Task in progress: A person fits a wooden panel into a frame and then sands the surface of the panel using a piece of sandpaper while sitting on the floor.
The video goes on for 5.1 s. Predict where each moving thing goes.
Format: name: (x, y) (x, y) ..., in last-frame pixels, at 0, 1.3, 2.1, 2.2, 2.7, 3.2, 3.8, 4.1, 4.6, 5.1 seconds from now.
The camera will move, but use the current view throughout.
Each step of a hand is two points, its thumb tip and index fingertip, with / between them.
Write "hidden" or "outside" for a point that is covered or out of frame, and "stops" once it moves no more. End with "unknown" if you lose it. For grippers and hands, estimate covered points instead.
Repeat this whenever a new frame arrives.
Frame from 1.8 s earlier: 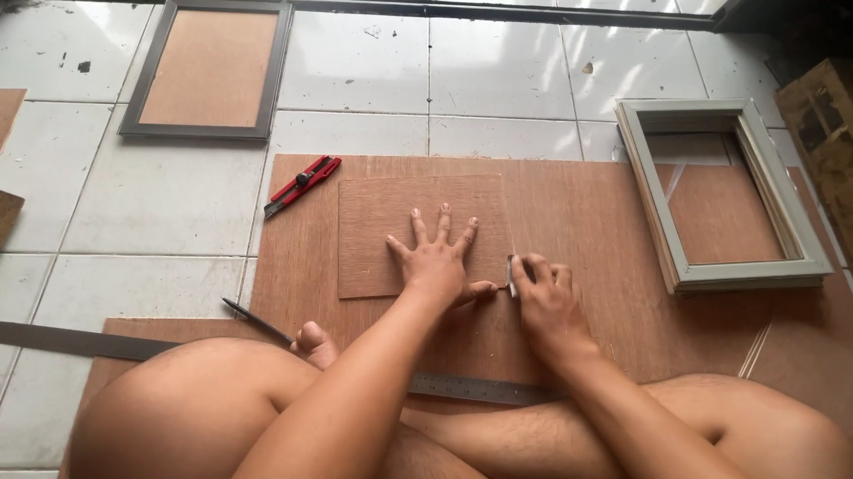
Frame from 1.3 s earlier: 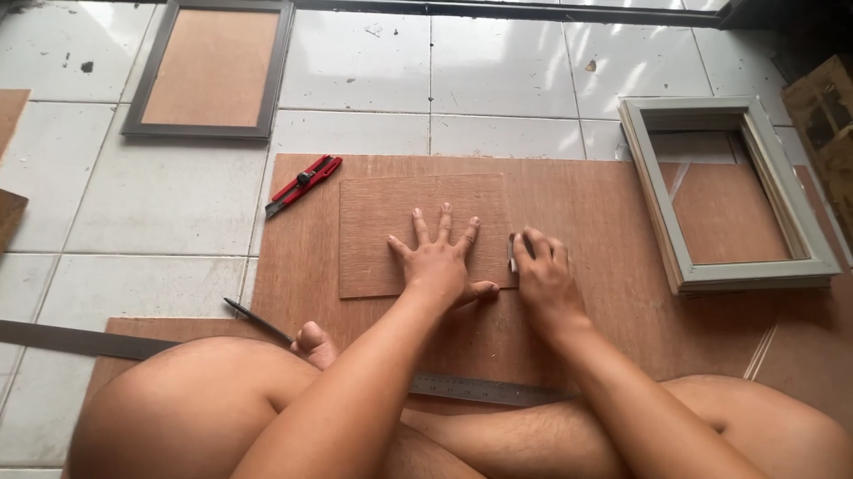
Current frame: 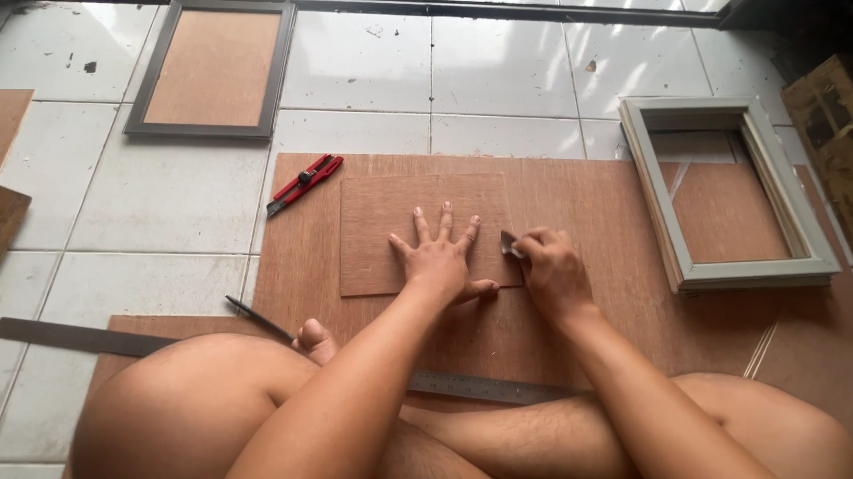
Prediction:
folded piece of sandpaper: (510, 243) (508, 239) (506, 228) (510, 254) (504, 195) (500, 184) (503, 209) (501, 174) (501, 185) (515, 269)
right hand: (522, 252)/(517, 251) (516, 243)/(514, 239) (516, 233)/(512, 235) (526, 261)/(520, 257) (511, 201)/(509, 202) (507, 187)/(504, 186) (510, 215)/(507, 215) (505, 176)/(502, 175) (505, 187)/(502, 189) (526, 275)/(520, 270)

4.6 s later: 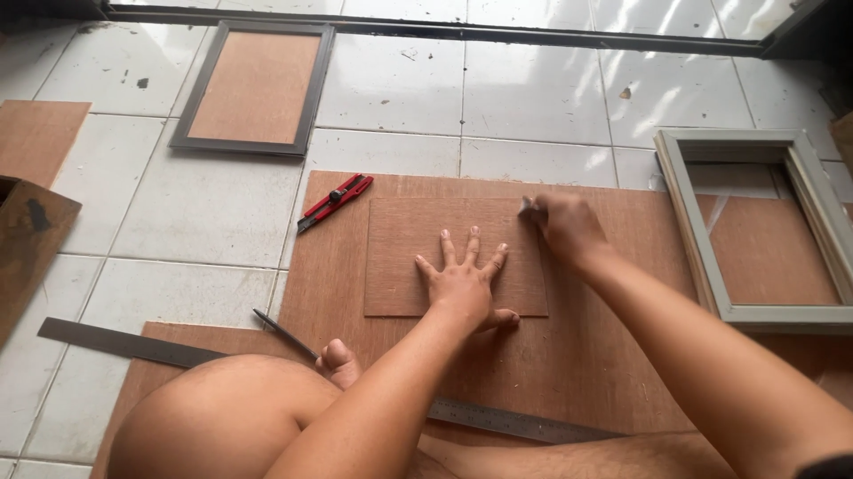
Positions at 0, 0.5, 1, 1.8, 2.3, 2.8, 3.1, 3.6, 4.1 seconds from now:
small plywood panel: (454, 257) (452, 255) (452, 256) (451, 257) (452, 254) (453, 259) (462, 271) (521, 270) (464, 236)
folded piece of sandpaper: (529, 209) (540, 295) (542, 294) (551, 304) (536, 190) (563, 322) (613, 250) (621, 215) (532, 264)
left hand: (512, 319)/(503, 249) (513, 317)/(503, 247) (516, 318)/(503, 249) (514, 320)/(503, 251) (513, 316)/(504, 249) (514, 322)/(504, 252) (537, 300)/(511, 284) (570, 337)/(551, 304) (518, 304)/(492, 259)
right hand: (533, 212)/(530, 213) (551, 302)/(545, 297) (553, 306)/(548, 303) (551, 316)/(551, 313) (537, 198)/(536, 192) (556, 336)/(550, 328) (601, 264)/(619, 266) (611, 243)/(617, 241) (545, 302)/(530, 252)

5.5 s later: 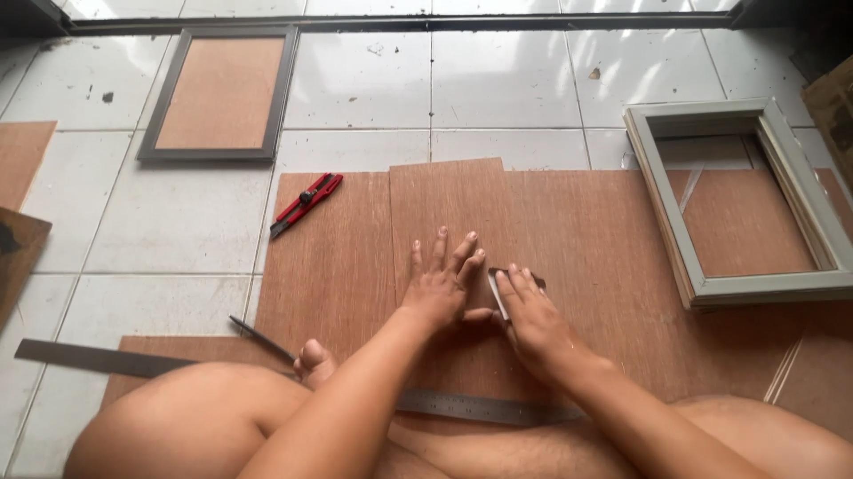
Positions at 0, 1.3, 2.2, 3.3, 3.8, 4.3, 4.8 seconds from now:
folded piece of sandpaper: (504, 287) (514, 279) (520, 255) (507, 178) (513, 225) (507, 184) (519, 219)
right hand: (500, 316)/(498, 273) (492, 312)/(491, 268) (489, 286)/(484, 246) (469, 190)/(469, 158) (487, 251)/(484, 213) (473, 209)/(473, 175) (489, 244)/(487, 207)

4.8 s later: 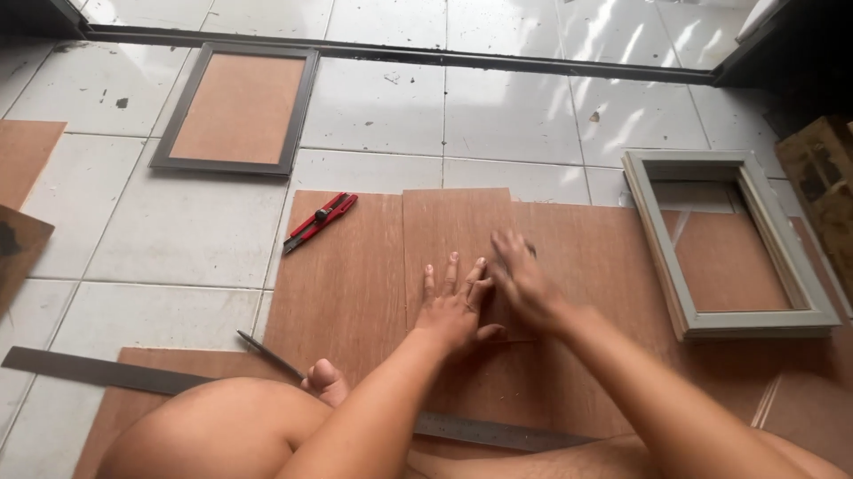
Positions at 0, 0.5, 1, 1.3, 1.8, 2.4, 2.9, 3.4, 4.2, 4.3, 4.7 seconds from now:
folded piece of sandpaper: (525, 249) (517, 265) (540, 305) (534, 293) (537, 360) (532, 306) (556, 287) (539, 267) (539, 285) (536, 260) (555, 337)
right hand: (495, 272)/(494, 236) (498, 282)/(499, 244) (531, 330)/(534, 301) (537, 319)/(533, 290) (549, 377)/(540, 358) (541, 312)/(535, 284) (535, 305)/(535, 293) (525, 273)/(522, 269) (529, 287)/(531, 284) (525, 257)/(526, 255) (536, 343)/(538, 335)

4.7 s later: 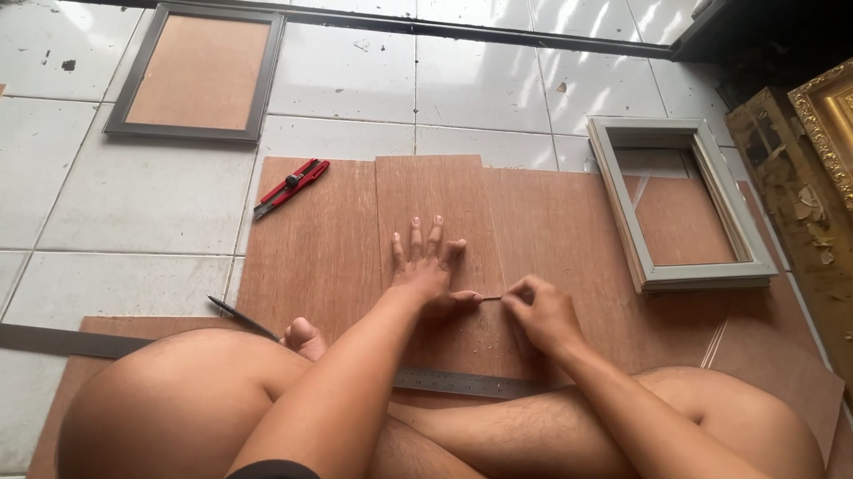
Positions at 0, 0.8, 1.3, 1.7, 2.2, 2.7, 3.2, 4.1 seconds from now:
folded piece of sandpaper: (524, 294) (510, 238) (482, 179) (489, 242) (485, 185) (478, 182) (502, 244) (505, 257)
left hand: (476, 299)/(460, 244) (474, 304)/(454, 239) (470, 304)/(456, 232) (473, 309)/(451, 229) (470, 309)/(453, 226) (469, 306)/(451, 231) (473, 309)/(449, 233) (456, 309)/(453, 230)
right hand: (506, 300)/(509, 293) (484, 242)/(494, 252) (477, 172)/(484, 185) (477, 241)/(493, 256) (477, 192)/(486, 197) (475, 170)/(485, 184) (480, 248)/(494, 264) (481, 263)/(498, 276)

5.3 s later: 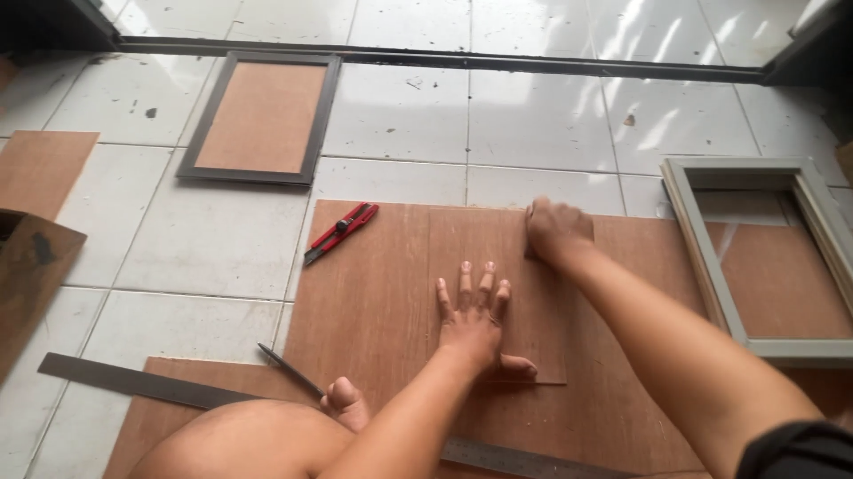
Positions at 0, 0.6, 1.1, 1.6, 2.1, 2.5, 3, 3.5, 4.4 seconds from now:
small plywood panel: (492, 290) (490, 292) (491, 291) (494, 294) (501, 291) (455, 275) (466, 296) (469, 286) (464, 258)
folded piece of sandpaper: (533, 237) (546, 317) (533, 236) (586, 404) (549, 301) (555, 295) (555, 298) (600, 281) (572, 302)
left hand: (525, 372)/(506, 284) (527, 373)/(505, 287) (522, 368)/(508, 282) (502, 362)/(516, 287) (506, 268)/(454, 257) (525, 309)/(490, 255) (523, 350)/(502, 279) (513, 349)/(509, 265) (522, 263)/(523, 301)
right hand: (530, 206)/(541, 219) (546, 319)/(554, 327) (529, 200)/(544, 214) (548, 362)/(562, 353) (565, 330)/(549, 283) (574, 298)/(550, 274) (561, 326)/(548, 292) (596, 297)/(595, 272) (561, 283)/(566, 266)

